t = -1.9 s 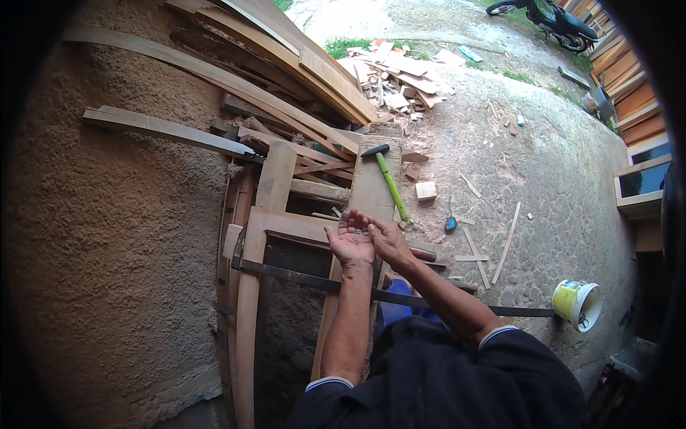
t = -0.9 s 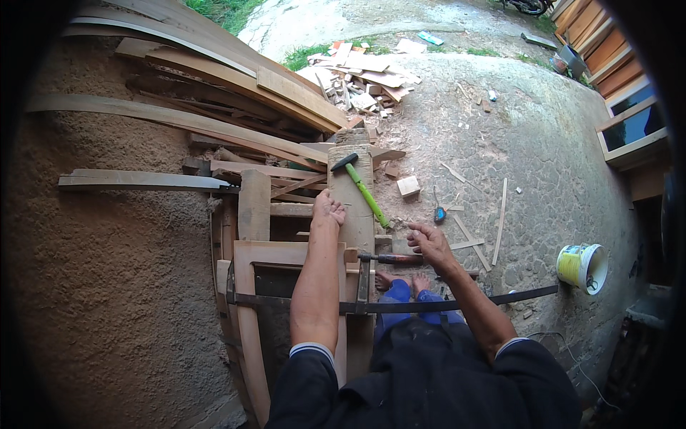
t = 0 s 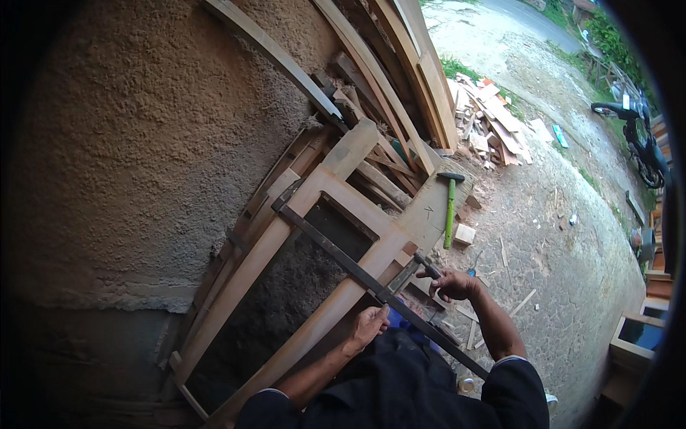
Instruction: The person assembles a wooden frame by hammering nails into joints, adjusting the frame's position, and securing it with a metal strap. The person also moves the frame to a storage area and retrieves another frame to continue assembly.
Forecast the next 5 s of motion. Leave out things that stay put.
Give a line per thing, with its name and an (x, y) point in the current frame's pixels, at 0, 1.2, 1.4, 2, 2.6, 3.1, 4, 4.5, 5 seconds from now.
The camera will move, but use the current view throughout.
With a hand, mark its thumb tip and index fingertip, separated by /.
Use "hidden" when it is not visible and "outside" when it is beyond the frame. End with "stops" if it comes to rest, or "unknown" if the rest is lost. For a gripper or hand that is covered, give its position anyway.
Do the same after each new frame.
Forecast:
long metal bar clamp: (381, 292) (373, 283) (376, 287) (375, 287) (371, 283) (372, 270) (368, 271) (380, 265) (407, 201)
left hand: (387, 302)/(387, 311) (384, 273)/(401, 276) (378, 277)/(394, 279) (374, 278)/(390, 281) (374, 275)/(396, 278) (378, 268)/(401, 270) (381, 266)/(402, 271) (389, 256)/(407, 260) (398, 209)/(397, 209)
right hand: (433, 285)/(420, 278) (438, 278)/(436, 260) (430, 284)/(431, 267) (427, 283)/(432, 266) (438, 277)/(442, 260) (447, 272)/(452, 262) (465, 274)/(465, 267) (439, 317)/(444, 307) (448, 227)/(455, 225)

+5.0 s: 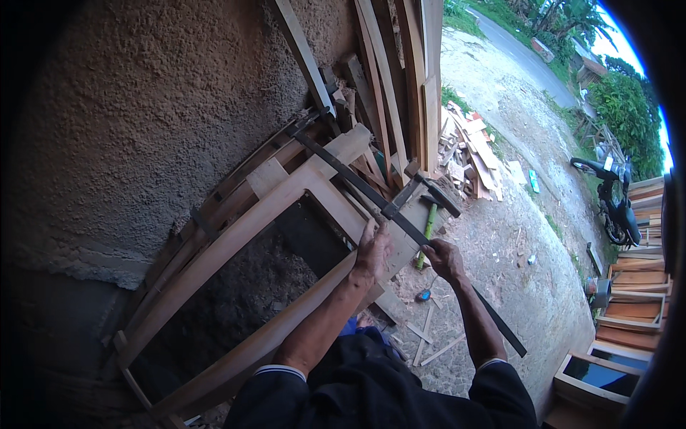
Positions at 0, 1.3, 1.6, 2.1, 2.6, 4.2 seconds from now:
long metal bar clamp: (397, 218) (406, 208) (404, 218) (370, 314) stops
left hand: (381, 223)/(376, 222) (275, 408)/(275, 404) (240, 423)/(239, 422) (198, 393)/(186, 390) (200, 418)/(196, 417) outside/(197, 424)
right hand: (424, 248)/(429, 248) (424, 220)/(428, 210) (421, 218)/(424, 202) (329, 307)/(322, 291) (280, 346)/(265, 336) (271, 420)/(268, 414)

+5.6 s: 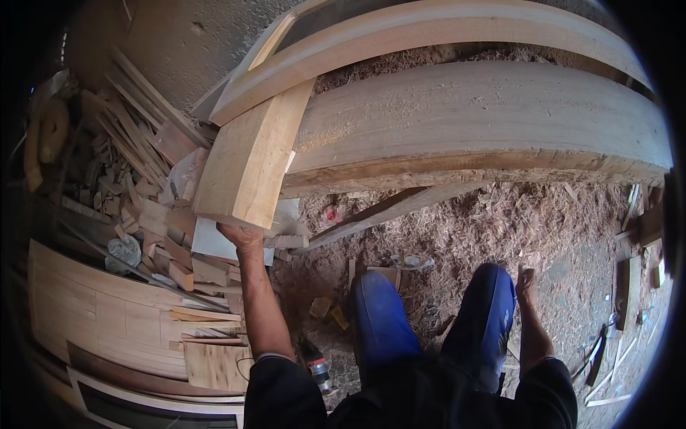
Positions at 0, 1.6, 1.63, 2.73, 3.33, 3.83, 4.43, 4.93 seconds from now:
small grey wood offcut: (528, 261) (549, 253) (555, 261) (570, 334) (564, 333) (563, 336) (580, 335) (580, 335)
small pale wood shim: hidden hidden hidden (650, 272) (646, 264) (639, 278) (527, 255) (372, 163)
left hand: (250, 202)/(232, 190) (353, 153)/(347, 147) (357, 153)/(351, 146) (596, 246)/(595, 240) (637, 275)/(642, 265) (629, 279)/(625, 279) (518, 260)/(516, 256) (296, 232)/(282, 226)
right hand: (520, 270)/(524, 270) (533, 254)/(543, 251) (544, 265)/(553, 263) (563, 340)/(577, 334) (559, 341)/(572, 333) (558, 344)/(571, 337) (550, 292)/(561, 275) (420, 178)/(411, 155)

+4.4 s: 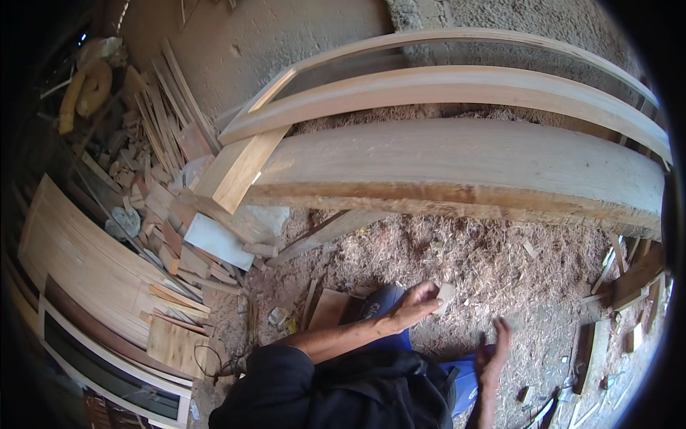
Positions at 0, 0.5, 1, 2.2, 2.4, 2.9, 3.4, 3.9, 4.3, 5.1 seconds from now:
pinkish wooden window frame with glass: (456, 59) (456, 59) (456, 59) (456, 59) (456, 59) (456, 59) (456, 59) (456, 59) (456, 59) (559, 158)
thick wooden support beam: (249, 156) (249, 156) (257, 153) (262, 151) (262, 151) (249, 151) (244, 164) hidden hidden hidden
small pale wood shim: (445, 296) (277, 187) (272, 165) (265, 169) hidden hidden hidden hidden hidden hidden
left hand: (442, 302)/(442, 298) (254, 233)/(246, 226) (239, 198)/(227, 180) (236, 197)/(225, 181) (236, 199)/(226, 182) (211, 180)/(216, 164) (217, 205)/(221, 187) (240, 198)/(240, 200) (401, 48)/(399, 57) (505, 73)/(496, 84)
right hand: (483, 343)/(495, 326) (317, 204)/(312, 189) (297, 165)/(300, 158) (277, 171)/(285, 168) (294, 174)/(304, 168) (366, 160)/(370, 155) (343, 188)/(350, 175) (380, 274)/(393, 265) (619, 226)/(596, 244) (618, 132)/(601, 172)

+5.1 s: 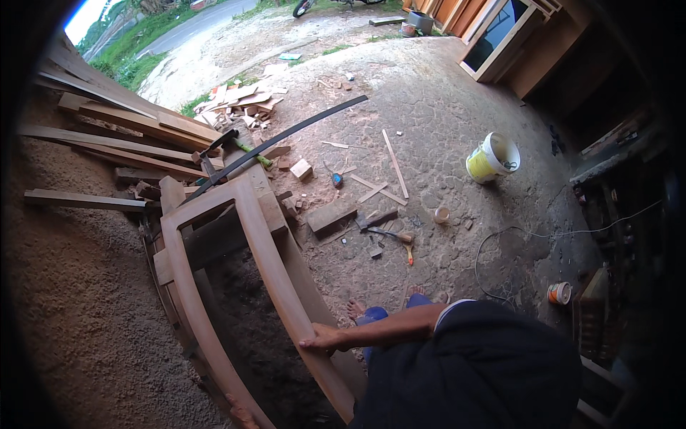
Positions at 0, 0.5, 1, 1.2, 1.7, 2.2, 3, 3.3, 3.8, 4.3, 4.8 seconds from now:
pinkish wooden window frame with glass: (257, 332) (235, 297) (342, 146) (419, 70) (504, 24) (494, 7) outside outside outside outside (492, 0)
left hand: (232, 390)/(236, 391) (197, 413)/(194, 403) (247, 298)/(194, 350) (462, 20)/(430, 20) outside outside outside outside outside outside outside
right hand: (299, 344)/(302, 334) (311, 323)/(305, 314) (407, 218)/(378, 227) (454, 158)/(429, 166) (466, 65)/(456, 62) (502, 38)/(492, 39) outside outside outside outside (506, 0)/(508, 6)

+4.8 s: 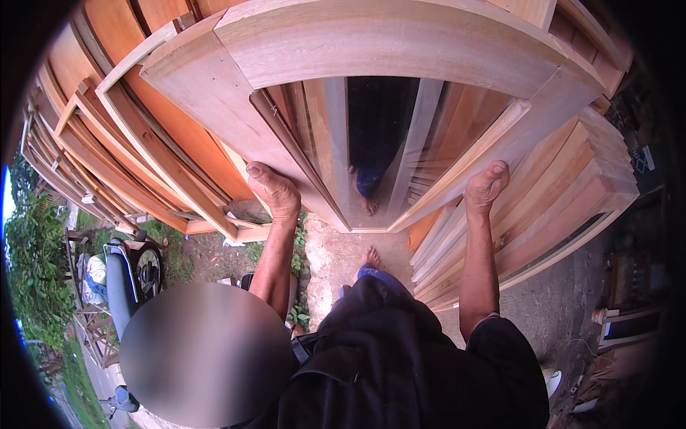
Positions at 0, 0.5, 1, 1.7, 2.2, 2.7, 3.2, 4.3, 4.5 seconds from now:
pinkish wooden window frame with glass: (375, 145) (381, 95) (384, 74) (384, 69) (379, 69) (401, 86) stops
pale wooden window frame with glass: (557, 245) (557, 245) (557, 245) (557, 245) (557, 245) (557, 245) (557, 245) (555, 284) (555, 292)
left hand: (244, 171)/(266, 178) (272, 120)/(284, 140) (304, 79)/(312, 102) (326, 62)/(315, 64) (339, 77)/(310, 61) (438, 183)/(444, 162) (524, 247)/(525, 225) (526, 318)/(526, 302) (516, 339)/(513, 318)
right hand: (496, 162)/(484, 154) (475, 115)/(468, 121) (468, 87)/(461, 99) (456, 72)/(455, 83) (442, 83)/(462, 79) (370, 251)/(379, 246) (403, 328)/(406, 324) (592, 280)/(586, 264) (589, 287)/(572, 281)

